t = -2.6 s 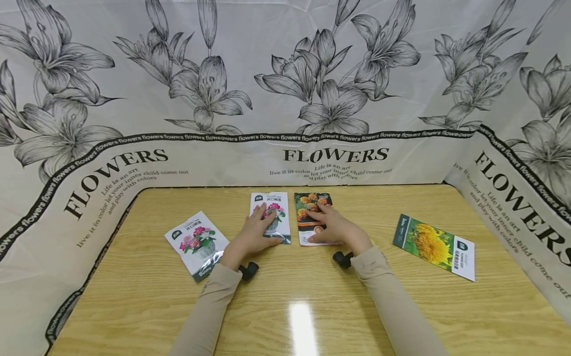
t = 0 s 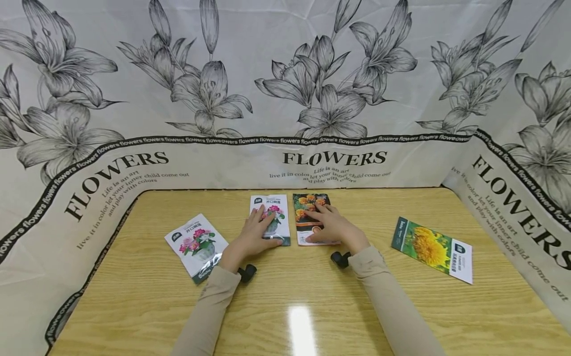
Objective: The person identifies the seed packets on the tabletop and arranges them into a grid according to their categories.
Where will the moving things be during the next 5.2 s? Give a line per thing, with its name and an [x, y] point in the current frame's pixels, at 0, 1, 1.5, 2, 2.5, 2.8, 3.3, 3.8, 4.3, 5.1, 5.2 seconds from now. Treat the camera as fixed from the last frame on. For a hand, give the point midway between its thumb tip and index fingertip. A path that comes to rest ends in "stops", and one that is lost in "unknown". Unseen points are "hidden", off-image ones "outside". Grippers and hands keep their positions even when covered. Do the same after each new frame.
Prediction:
white seed packet with pink flowers: [199, 247] [199, 247] [199, 247] [199, 247] [199, 247] [199, 247] [201, 248] [203, 249] [204, 255] [206, 263] [207, 264]
left hand: [288, 226] [275, 222] [254, 229] [217, 232] [212, 239] [212, 241] [217, 248] [218, 252] unknown
right hand: [315, 224] [325, 216] [354, 208] [402, 205] [434, 217] [432, 229] [427, 246] stops

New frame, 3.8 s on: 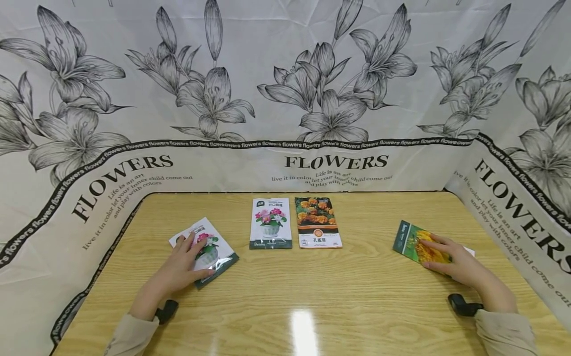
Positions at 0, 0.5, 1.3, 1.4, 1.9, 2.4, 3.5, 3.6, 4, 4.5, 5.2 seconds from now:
white seed packet with pink flowers: [205, 251] [206, 256] [208, 265] [209, 266] [212, 271] [214, 275] [218, 283] [219, 284] [220, 286] [222, 289] [228, 290]

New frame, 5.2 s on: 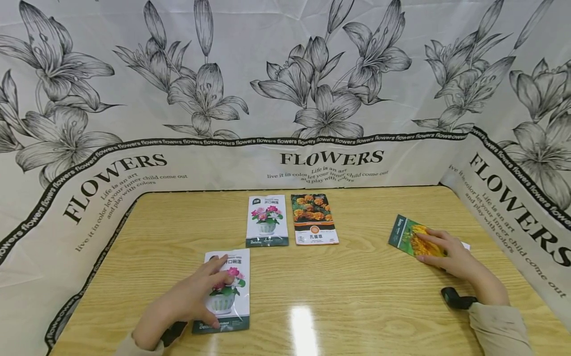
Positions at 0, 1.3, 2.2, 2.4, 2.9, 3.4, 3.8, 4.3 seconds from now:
white seed packet with pink flowers: [224, 289] [237, 289] [246, 290] [248, 290] [252, 290] [255, 291] [258, 290] [261, 290]
left hand: [237, 304] [251, 305] [260, 307] [262, 308] [268, 306] [271, 306] [274, 306] [276, 306]

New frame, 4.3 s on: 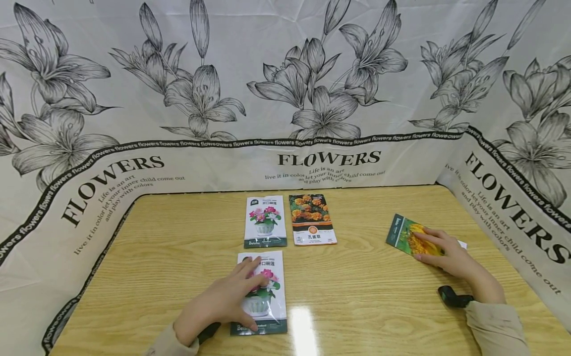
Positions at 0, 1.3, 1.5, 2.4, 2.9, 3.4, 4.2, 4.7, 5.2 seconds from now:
seed packet with large yellow flower: [426, 246] [426, 246] [426, 246] [426, 246] [427, 244] [425, 245] [419, 249] [416, 250] [412, 254]

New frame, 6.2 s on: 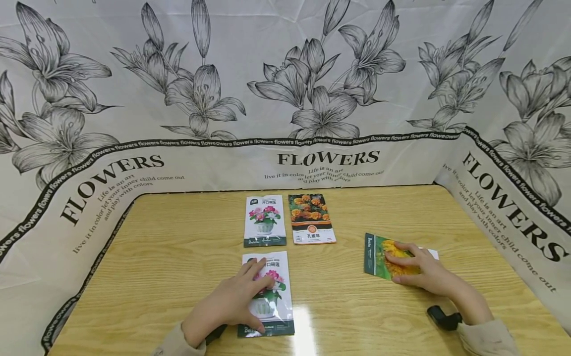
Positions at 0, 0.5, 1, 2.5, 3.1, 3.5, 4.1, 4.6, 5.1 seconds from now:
seed packet with large yellow flower: [404, 261] [402, 266] [398, 271] [397, 273] [395, 272] [393, 273] [391, 273] stops
right hand: [396, 266] [392, 270] [389, 277] [389, 269] [383, 275] [382, 277] [382, 283] [382, 284] [381, 279]

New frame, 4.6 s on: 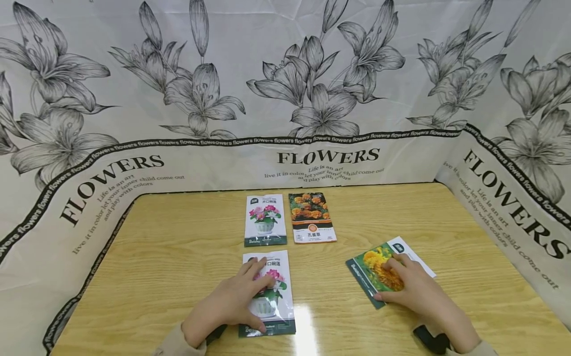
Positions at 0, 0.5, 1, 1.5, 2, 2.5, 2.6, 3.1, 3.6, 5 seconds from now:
seed packet with large yellow flower: [390, 271] [389, 270] [388, 270] [387, 271] [387, 270] [387, 270] [386, 270] [387, 272] [383, 272] [370, 280]
right hand: [383, 283] [382, 278] [383, 278] [385, 278] [387, 268] [387, 257] [387, 258] [385, 262] [379, 266] [364, 274]

